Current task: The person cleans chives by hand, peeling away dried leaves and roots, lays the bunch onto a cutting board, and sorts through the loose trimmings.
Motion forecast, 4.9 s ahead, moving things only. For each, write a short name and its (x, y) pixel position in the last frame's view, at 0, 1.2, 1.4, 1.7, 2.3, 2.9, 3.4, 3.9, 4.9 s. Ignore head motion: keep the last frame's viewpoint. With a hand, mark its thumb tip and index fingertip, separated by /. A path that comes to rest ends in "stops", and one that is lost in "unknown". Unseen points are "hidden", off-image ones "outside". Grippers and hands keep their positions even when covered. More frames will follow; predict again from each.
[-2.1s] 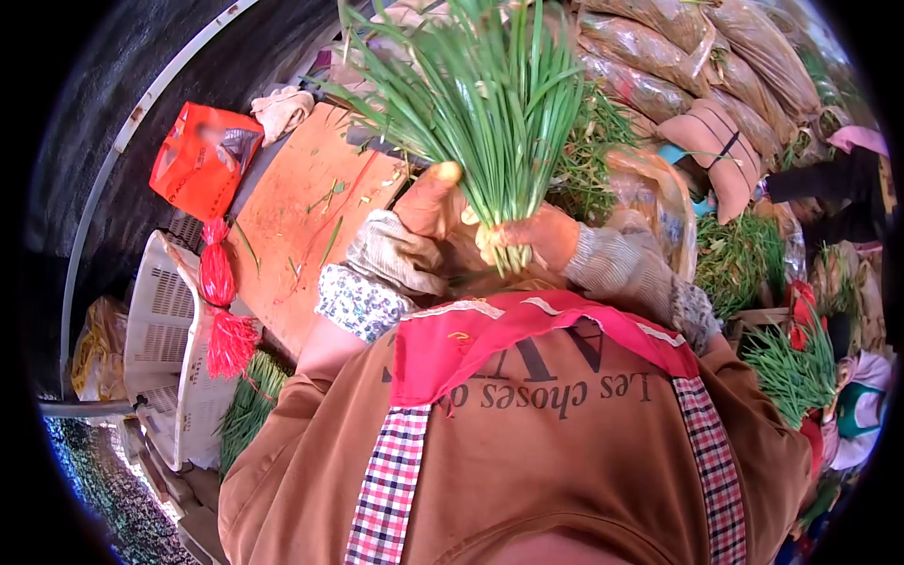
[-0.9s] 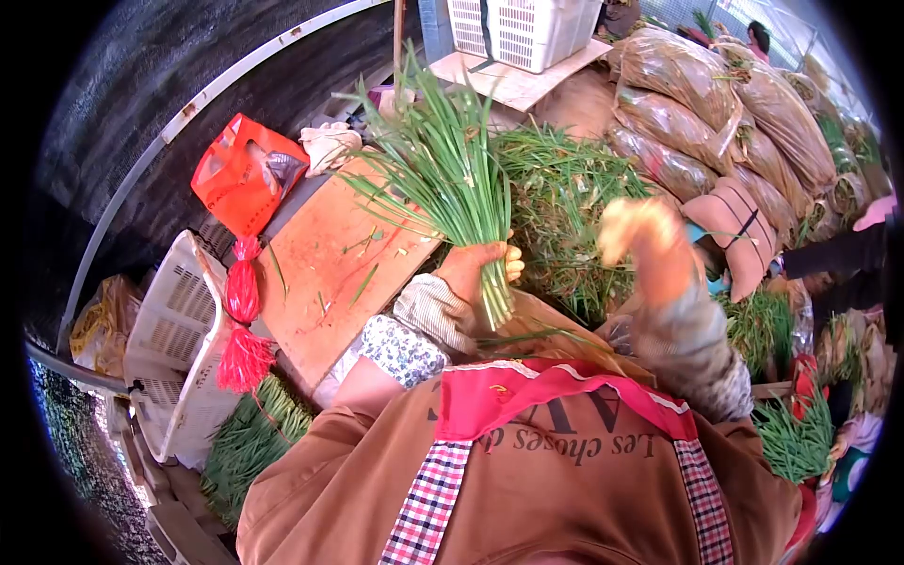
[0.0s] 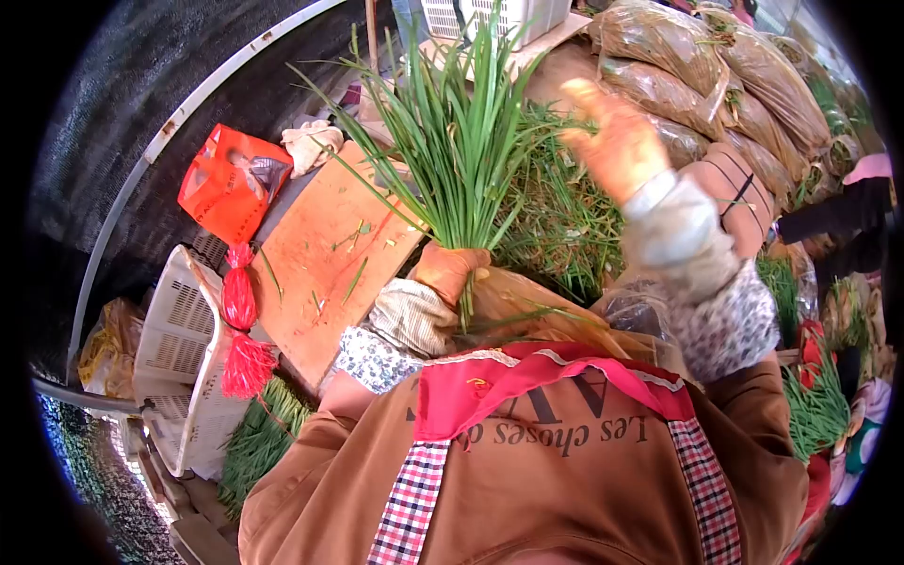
bunch of green chives: (455, 169) (444, 189) (426, 209) (432, 239) (455, 226) (418, 242) (406, 246) (369, 250) (417, 206)
left hand: (486, 255)/(483, 247) (440, 289)/(437, 261) (419, 301)/(417, 274) (415, 318)/(411, 298) (417, 318)/(412, 304) (406, 324)/(409, 298) (402, 330)/(409, 309) (382, 317)/(398, 286) (438, 293)/(453, 256)
right hand: (570, 136)/(582, 98) (485, 159)/(486, 165) (503, 188)/(497, 198) (554, 197)/(548, 200) (538, 180)/(525, 152) (583, 159)/(593, 127) (488, 290)/(474, 271) (490, 241)/(484, 233) (499, 208)/(494, 195)

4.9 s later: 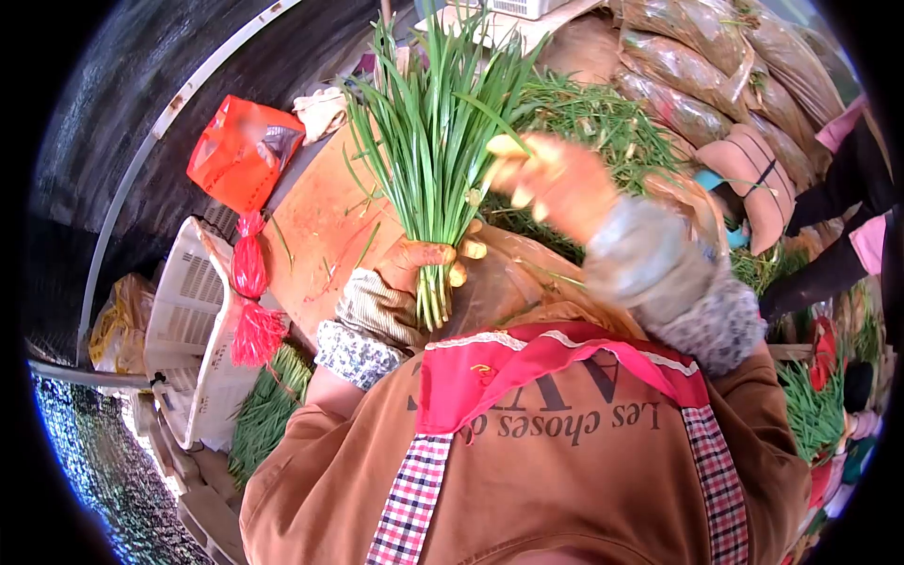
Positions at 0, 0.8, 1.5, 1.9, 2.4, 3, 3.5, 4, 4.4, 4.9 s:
bunch of green chives: (431, 162) (449, 161) (454, 158) (450, 155) (465, 163) (455, 170) (449, 148) (568, 147) (570, 145) (548, 140)
left hand: (452, 253)/(469, 215) (441, 278)/(470, 242) (447, 288)/(455, 256) (448, 285)/(451, 263) (451, 290)/(457, 266) (440, 304)/(449, 272) (444, 258)/(447, 248) (587, 273)/(550, 204) (541, 219)/(529, 198) (555, 237)/(584, 216)
right hand: (518, 163)/(513, 151) (550, 130)/(534, 137) (547, 169)/(542, 172) (621, 144)/(626, 141) (612, 46)/(599, 56) (645, 56)/(628, 29) (693, 71)/(708, 55) (535, 218)/(525, 197) (546, 236)/(526, 214) (542, 254)/(512, 233)

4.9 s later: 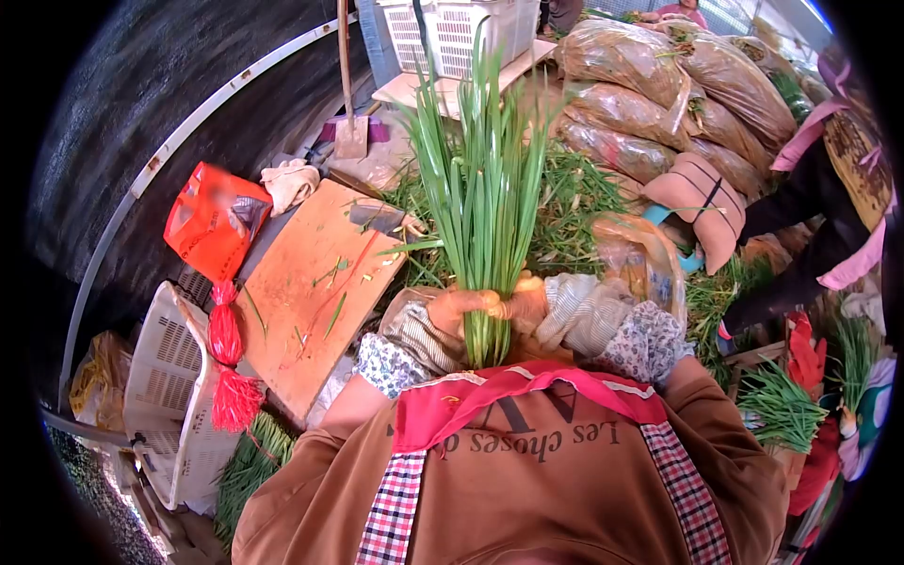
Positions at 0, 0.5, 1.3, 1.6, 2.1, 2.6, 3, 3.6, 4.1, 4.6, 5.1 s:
left hand: (495, 298)/(523, 275) (503, 307)/(519, 277) (504, 307)/(523, 280) (498, 305)/(517, 279) (497, 306)/(519, 281) (502, 307)/(519, 282) (504, 304)/(518, 282) (507, 306)/(519, 283) (502, 308)/(515, 281) (499, 308)/(515, 284) (494, 291)/(501, 270)
right hand: (485, 314)/(459, 298) (562, 154)/(545, 139) (518, 123)/(517, 121) (547, 80)/(544, 63) (555, 145)/(551, 96) (564, 112)/(562, 93) (487, 153)/(482, 146) (507, 182)/(506, 180) (561, 152)/(553, 143) (540, 169)/(534, 164) (550, 161)/(559, 162)

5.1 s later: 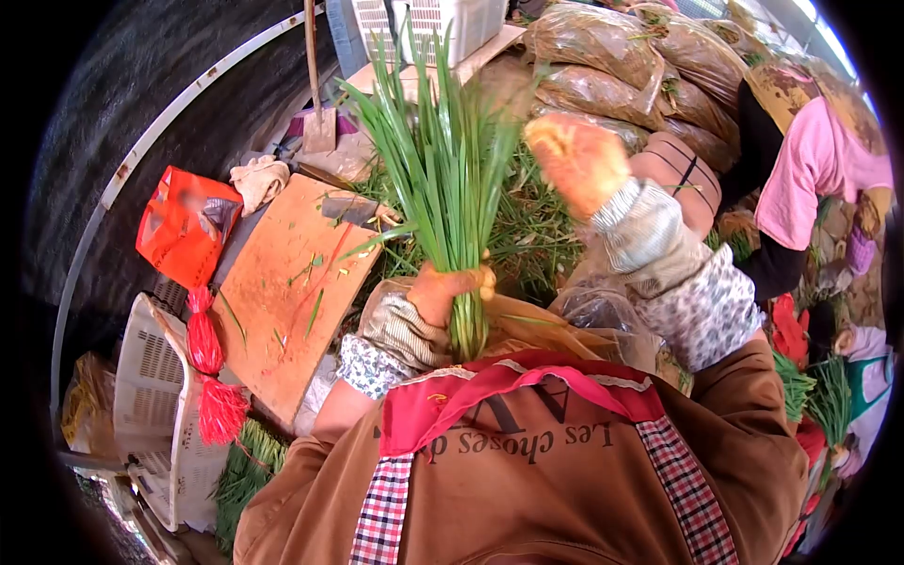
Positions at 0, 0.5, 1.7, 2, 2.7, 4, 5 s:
bunch of green chives: (449, 191) (418, 197) (424, 228) (427, 219) (445, 215) (423, 210) (262, 274)
left hand: (479, 277)/(484, 255) (453, 244)/(467, 230) (449, 284)/(483, 273) (465, 297)/(482, 259) (490, 314)/(502, 282) (478, 271)/(480, 261) (238, 249)/(251, 244)
right hand: (533, 140)/(541, 141) (471, 311)/(463, 283) (485, 324)/(470, 304) (472, 335)/(480, 324) (459, 191)/(450, 188) (531, 132)/(556, 130) (328, 325)/(323, 305)

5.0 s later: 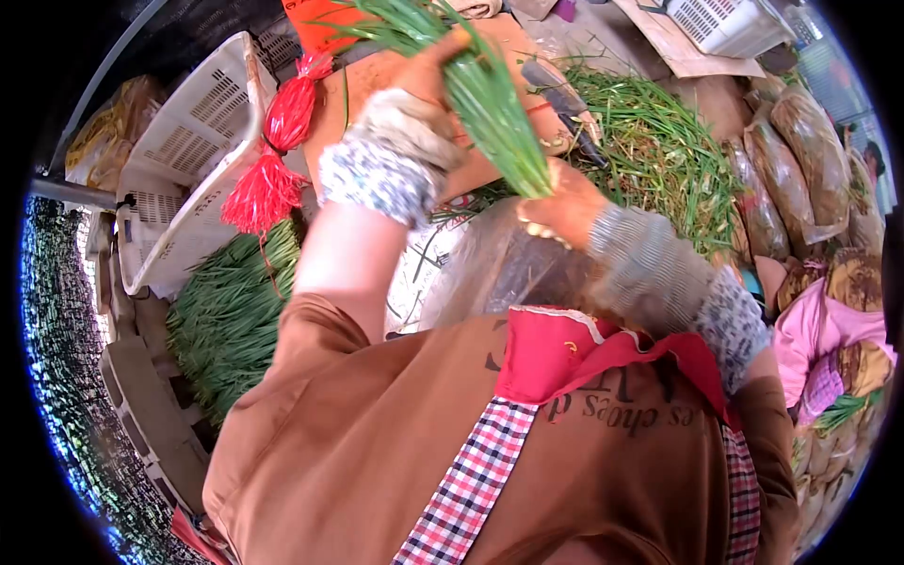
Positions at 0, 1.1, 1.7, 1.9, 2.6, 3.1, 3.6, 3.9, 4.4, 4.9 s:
bunch of green chives: (480, 92) (412, 102) (411, 88) (416, 95) (408, 96) (406, 91) (400, 90) (397, 90) (388, 89) (387, 91)
left hand: (472, 40)/(489, 48) (456, 205)/(469, 206) (435, 209)/(439, 215) (410, 193)/(410, 184) (403, 155)/(393, 142) (418, 142)/(396, 126) (471, 141)/(446, 104) (470, 140)/(443, 102) (468, 142)/(445, 108) (466, 139)/(436, 108)
right hand: (521, 208)/(521, 179) (438, 179)/(435, 176) (435, 176)/(437, 164) (433, 174)/(436, 161) (431, 174)/(443, 167) (484, 112)/(477, 96) (482, 121)/(481, 115) (562, 105)/(561, 103) (427, 102)/(414, 94) (420, 98)/(423, 91)

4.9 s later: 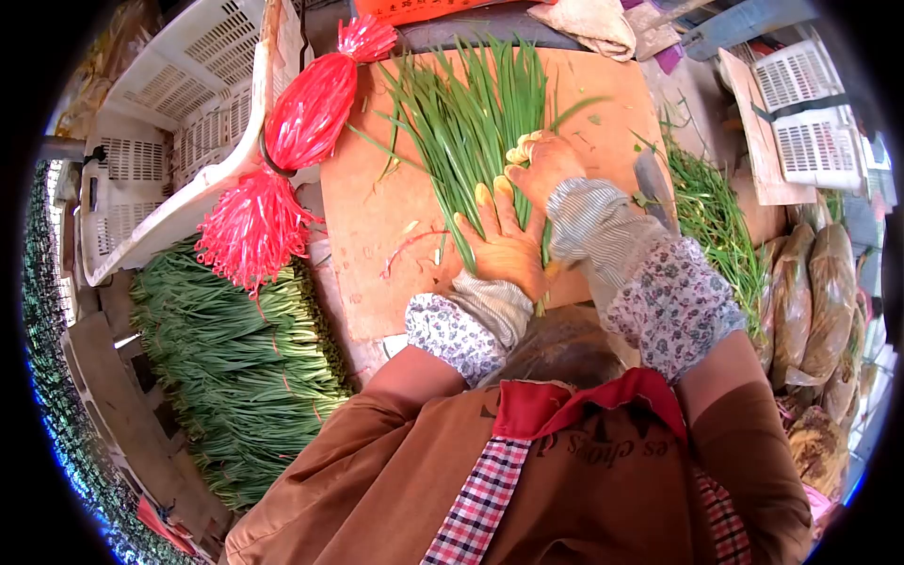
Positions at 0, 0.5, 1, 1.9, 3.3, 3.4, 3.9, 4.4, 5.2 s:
bunch of green chives: (477, 148) (467, 142) (470, 144) (538, 183) (538, 198) stops
small sprig of chives: hidden hidden hidden hidden (732, 375) (766, 393) (783, 346) hidden hidden
left hand: (558, 262)/(534, 198) (558, 259)/(538, 201) (557, 260)/(530, 197) (578, 280)/(563, 209) (714, 393)/(710, 384) (735, 423)/(730, 414) (730, 391)/(724, 389) (504, 244)/(498, 251) (517, 284)/(503, 265)
right hand: (515, 167)/(518, 151) (498, 162)/(511, 138) (515, 162)/(513, 144) (734, 429)/(741, 421) (711, 468)/(710, 457) (725, 472)/(721, 459) (709, 467)/(700, 463) (691, 453)/(686, 449) (724, 367)/(731, 356)

